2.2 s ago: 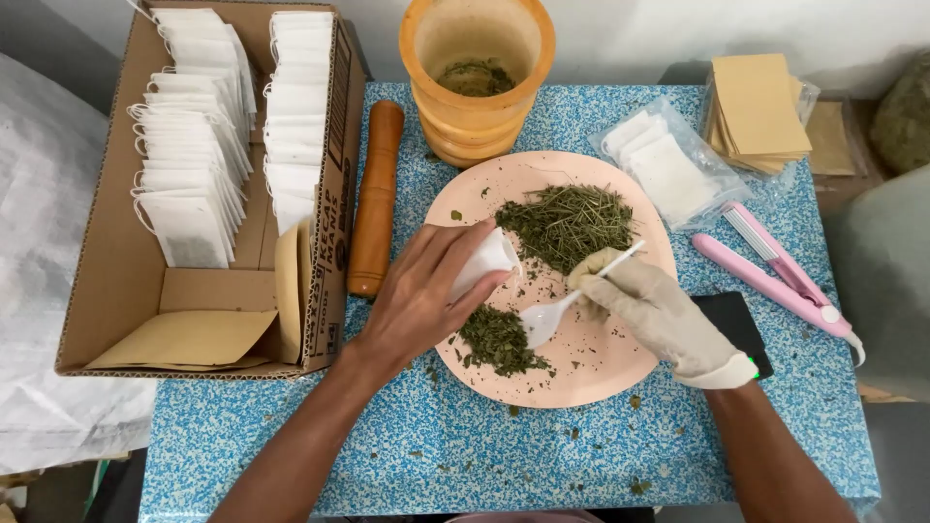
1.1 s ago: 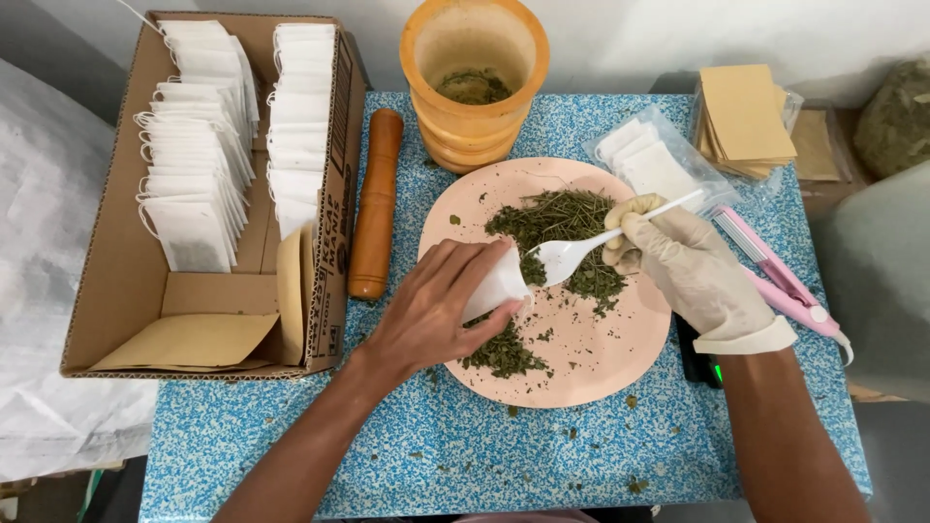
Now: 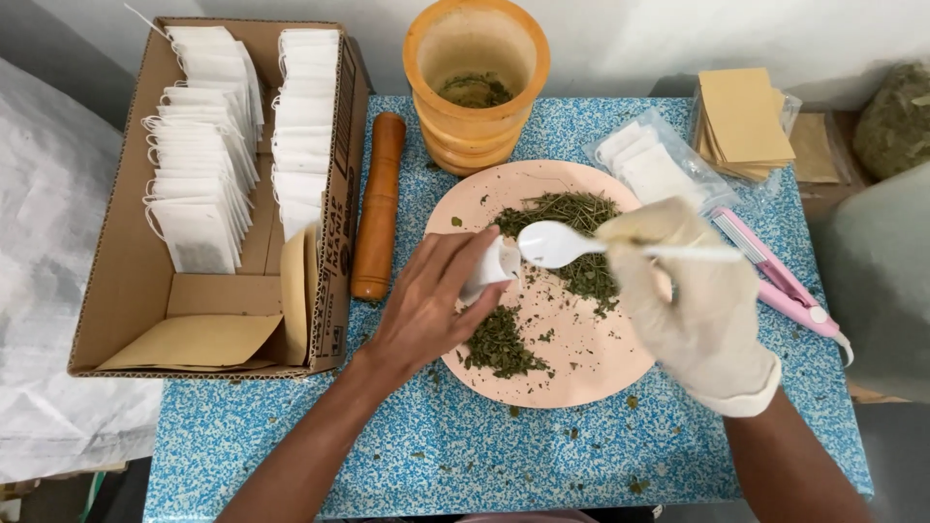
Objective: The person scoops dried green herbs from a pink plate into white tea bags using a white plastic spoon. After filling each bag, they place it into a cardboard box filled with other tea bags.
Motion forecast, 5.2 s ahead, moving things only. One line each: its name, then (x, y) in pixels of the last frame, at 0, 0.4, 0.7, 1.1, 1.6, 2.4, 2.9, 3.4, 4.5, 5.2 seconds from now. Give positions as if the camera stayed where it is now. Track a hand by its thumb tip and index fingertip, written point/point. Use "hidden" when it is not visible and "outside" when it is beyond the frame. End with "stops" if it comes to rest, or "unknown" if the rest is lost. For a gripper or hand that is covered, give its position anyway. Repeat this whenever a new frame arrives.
white plastic spoon: (593, 247) (560, 271) (539, 303) (546, 309) (572, 312) (602, 270) (563, 240) (548, 251) (559, 295) (611, 226)
left hand: (505, 288)/(495, 234) (499, 280)/(494, 224) (502, 283)/(491, 225) (498, 279)/(491, 230) (498, 279)/(491, 235) (505, 284)/(489, 232) (508, 296)/(498, 240) (502, 279)/(482, 226) (495, 270)/(487, 226) (505, 285)/(500, 238)
right hand: (618, 245)/(607, 244) (585, 256)/(567, 255) (554, 278)/(539, 282) (571, 292)/(553, 300) (582, 278)/(569, 295) (638, 248)/(611, 258) (587, 230)/(563, 230) (572, 261)/(548, 247) (579, 267)/(563, 282) (658, 205)/(625, 211)

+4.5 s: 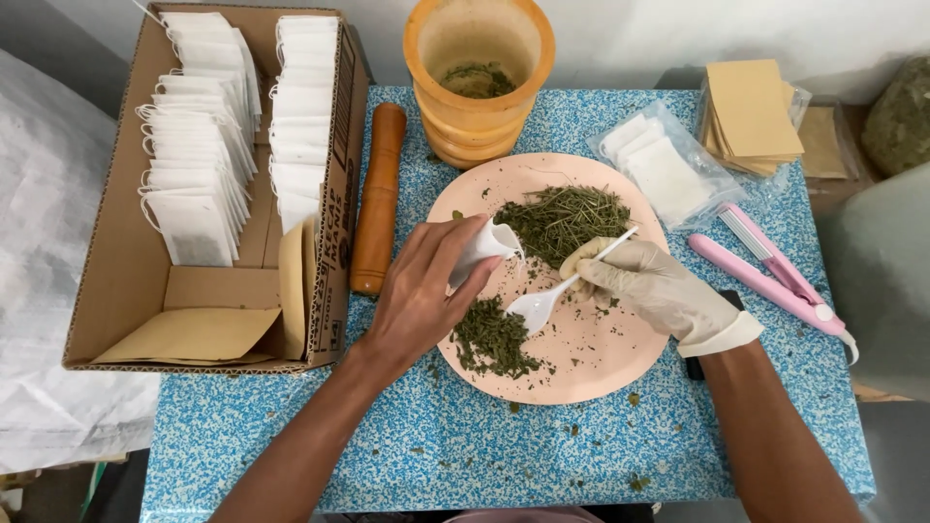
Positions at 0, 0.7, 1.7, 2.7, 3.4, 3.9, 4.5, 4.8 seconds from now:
white plastic spoon: (558, 291) (612, 221) (547, 241) (569, 269) (539, 297) (560, 295) (594, 223) (537, 258)
left hand: (493, 265)/(485, 221) (503, 281)/(498, 233) (506, 288)/(496, 230) (496, 279)/(491, 216) (504, 283)/(487, 214) (497, 274)/(482, 212) (506, 286)/(490, 224) (507, 286)/(489, 223)
right hand: (579, 263)/(563, 278) (659, 199)/(626, 205) (564, 239)/(545, 227) (594, 256)/(576, 262) (565, 272)/(547, 281) (590, 263)/(566, 275) (628, 214)/(602, 215) (560, 272)/(537, 257)

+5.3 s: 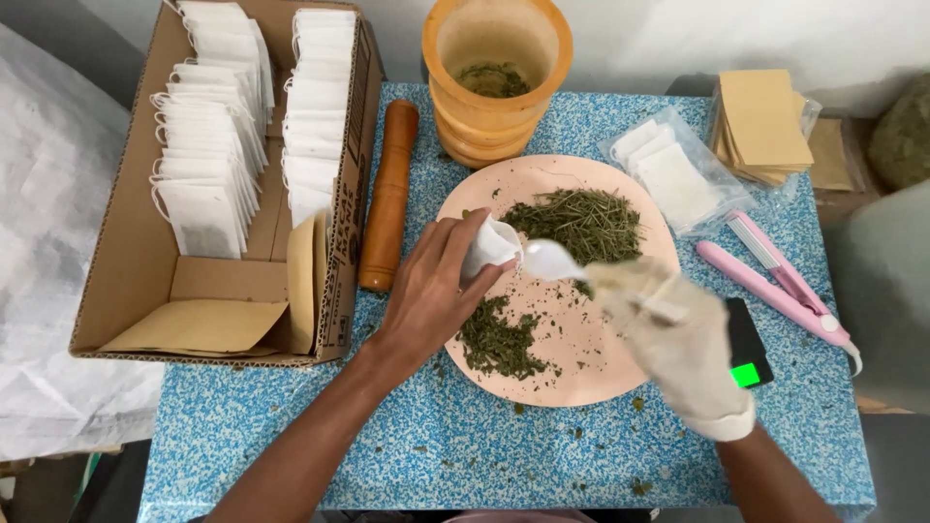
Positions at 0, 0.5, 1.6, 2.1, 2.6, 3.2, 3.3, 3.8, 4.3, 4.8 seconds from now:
white plastic spoon: (584, 275) (549, 331) (557, 329) stops
white tea bag: (491, 247) (490, 248) (528, 252) (523, 252) (529, 251) (520, 250) (518, 250) (506, 249) (533, 267) (541, 265)
left hand: (502, 266)/(484, 215) (506, 271)/(484, 213) (507, 254)/(513, 260) (501, 260)/(508, 261) (516, 271)/(518, 263) (509, 268)/(507, 273) (524, 280)/(516, 268) (507, 267)/(507, 258) (531, 293)/(529, 276) (518, 277)/(518, 273)
right hand: (600, 301)/(592, 278) (591, 400)/(540, 333) (505, 257)/(505, 246) (495, 305)/(502, 273) (503, 272)/(512, 253) (526, 258)/(526, 254) (523, 263)/(520, 256) (591, 301)/(587, 295) (549, 277)/(555, 264) (532, 271)/(547, 245)

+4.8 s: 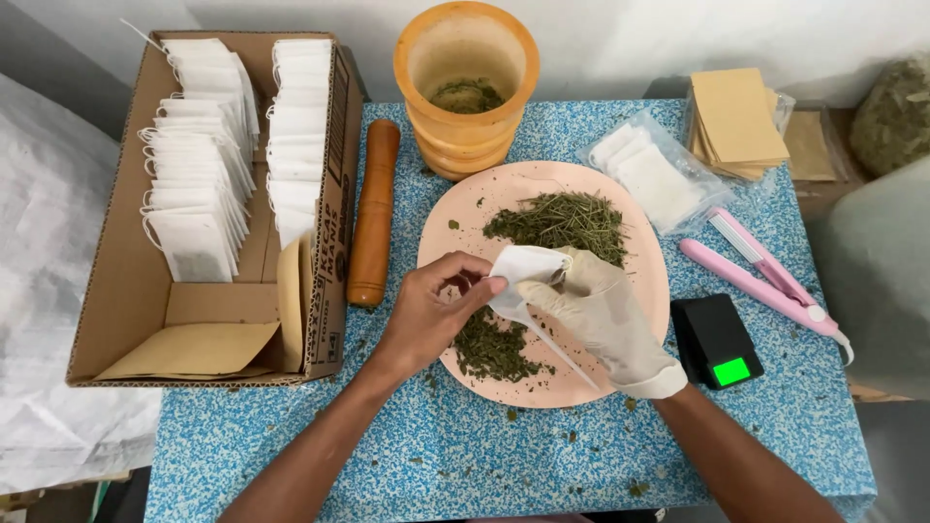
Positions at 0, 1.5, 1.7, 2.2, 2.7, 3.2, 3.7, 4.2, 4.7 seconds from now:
white tea bag: (525, 270) (726, 311) (726, 310) (724, 312) (634, 270) (277, 191) (180, 242) (203, 244) (191, 236)
left hand: (499, 283)/(500, 279) (517, 301)/(516, 268) (516, 300)/(517, 269) (516, 299)/(522, 272) (509, 301)/(509, 243) (254, 197)/(264, 197) (201, 276)/(135, 165) (205, 271)/(176, 158) (196, 269)/(157, 170)
right hand: (513, 277)/(528, 251) (764, 292)/(785, 277) (780, 299)/(816, 321) (753, 300)/(791, 340) (663, 275)/(671, 239) (312, 189)/(310, 174) (209, 226)/(226, 220) (233, 220)/(228, 228) (240, 226)/(233, 229)

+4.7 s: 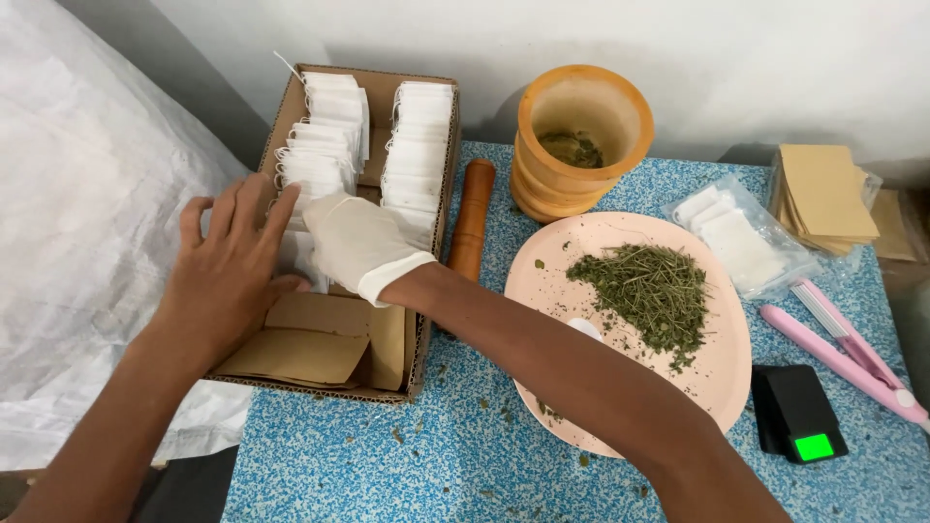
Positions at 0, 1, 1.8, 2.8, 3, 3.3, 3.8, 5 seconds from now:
white tea bag: hidden hidden hidden (772, 259) (771, 257) (854, 289) (661, 311) (604, 311)
left hand: (297, 281)/(290, 191) (670, 288)/(665, 256) (700, 247)/(720, 235) (727, 246)/(761, 220) (716, 244)/(746, 220) (744, 227)/(764, 202) (647, 304)/(633, 291) (624, 343)/(635, 334)
right hand: (338, 245)/(330, 247) (707, 283)/(707, 266) (767, 282)/(767, 271) (778, 256)/(776, 242) (806, 262)/(804, 257) (896, 310)/(896, 308) (722, 316)/(733, 310) (637, 351)/(642, 341)

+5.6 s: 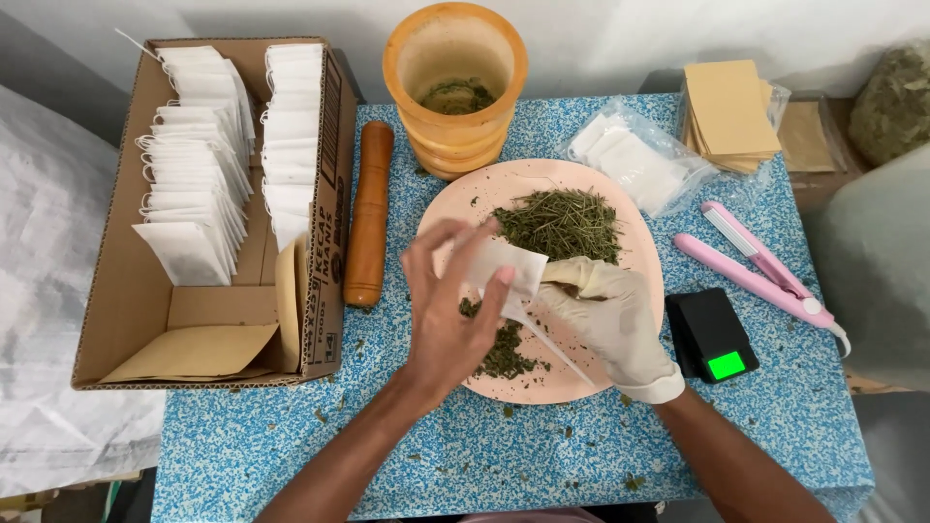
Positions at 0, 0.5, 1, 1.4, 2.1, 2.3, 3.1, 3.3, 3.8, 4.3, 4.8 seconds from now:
white plastic spoon: (536, 331) (536, 331) (536, 331) (536, 331) (551, 297) (574, 283) (550, 312) (539, 303) (544, 287) (571, 253) (525, 273)
white tea bag: (507, 269) (506, 272) (519, 287) (498, 266) (465, 265) (463, 267) (480, 317) (486, 313) (474, 298) (486, 301) (487, 299)
left hand: (499, 270)/(493, 225) (505, 266)/(485, 225) (536, 317)/(535, 258) (510, 289)/(512, 241) (484, 284)/(468, 229) (484, 293)/(460, 237) (484, 348)/(504, 277) (490, 341)/(508, 277) (489, 326)/(494, 264) (499, 331)/(501, 267) (508, 321)/(500, 261)
right hand: (530, 287)/(529, 270) (537, 282)/(545, 262) (528, 290)/(530, 267) (552, 314)/(552, 294) (576, 283)/(538, 294) (586, 311)/(558, 278) (545, 278)/(547, 292) (536, 278)/(536, 291) (549, 255)/(545, 272) (584, 218)/(574, 236) (534, 272)/(535, 266)

